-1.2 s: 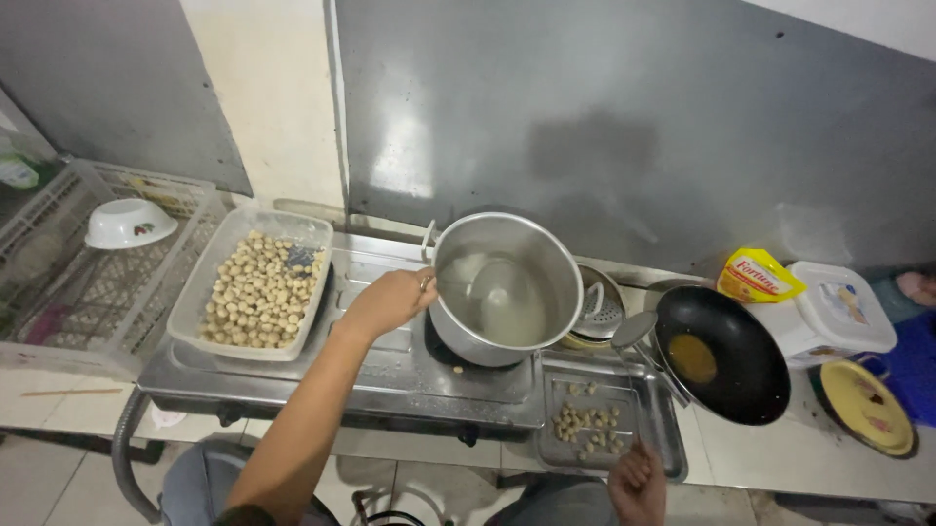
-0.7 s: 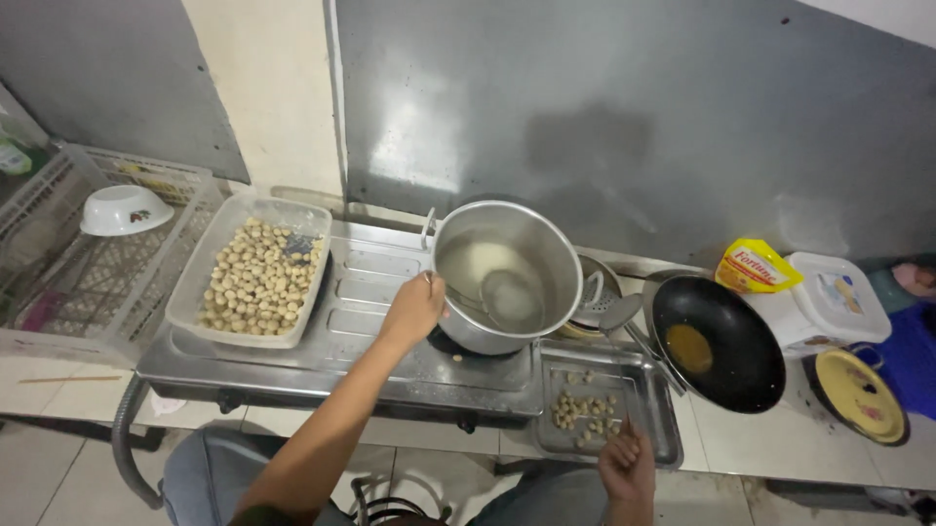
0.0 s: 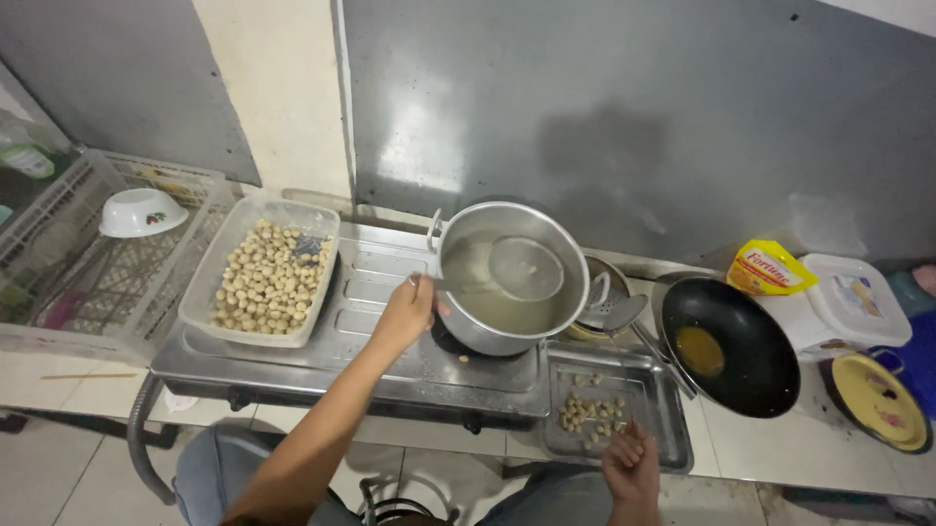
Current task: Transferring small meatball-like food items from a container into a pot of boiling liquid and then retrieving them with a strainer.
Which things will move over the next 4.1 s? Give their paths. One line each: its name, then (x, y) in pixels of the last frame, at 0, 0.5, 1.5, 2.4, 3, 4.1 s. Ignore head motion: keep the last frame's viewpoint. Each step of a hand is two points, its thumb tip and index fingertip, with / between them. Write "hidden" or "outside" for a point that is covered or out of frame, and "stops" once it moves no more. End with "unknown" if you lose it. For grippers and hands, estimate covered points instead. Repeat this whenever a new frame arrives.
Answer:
large wire mesh strainer: (524, 269) (518, 281) (504, 274) (516, 288) (519, 298) (482, 276)
small wire mesh strainer: (626, 313) (620, 312) (618, 315) (626, 322) (609, 315) (606, 320)
left hand: (424, 274)/(434, 297) (441, 282)/(441, 286) (460, 302)/(453, 268) (514, 347)/(534, 326) (475, 310)/(486, 305) (474, 330)/(488, 323)
right hand: (641, 426)/(636, 425) (637, 426)/(628, 422) (633, 425)/(622, 417) (639, 435)/(631, 427) (629, 424)/(621, 425) (624, 432)/(612, 421)

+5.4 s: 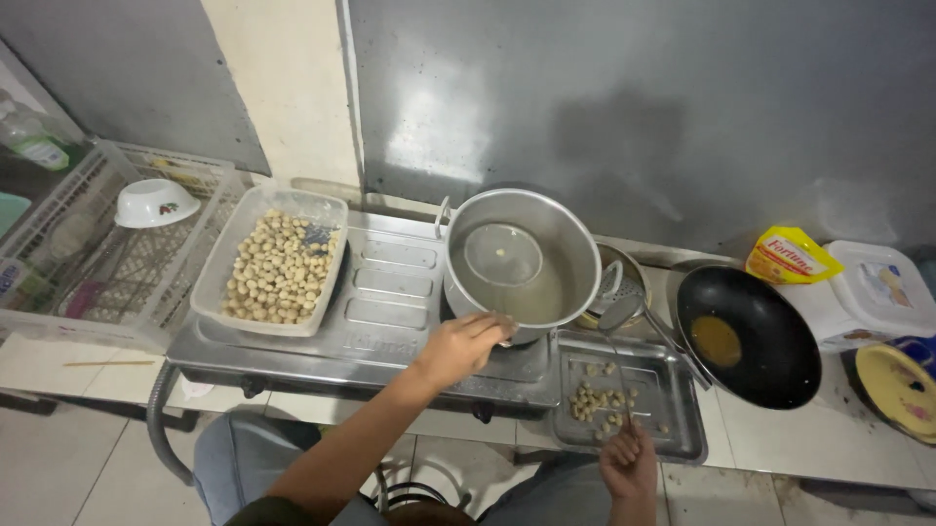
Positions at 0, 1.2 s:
small wire mesh strainer: (620, 311) (537, 237)
left hand: (490, 334)/(511, 325) (488, 363)/(506, 358)
right hand: (638, 423)/(630, 417) (575, 301)/(579, 291)

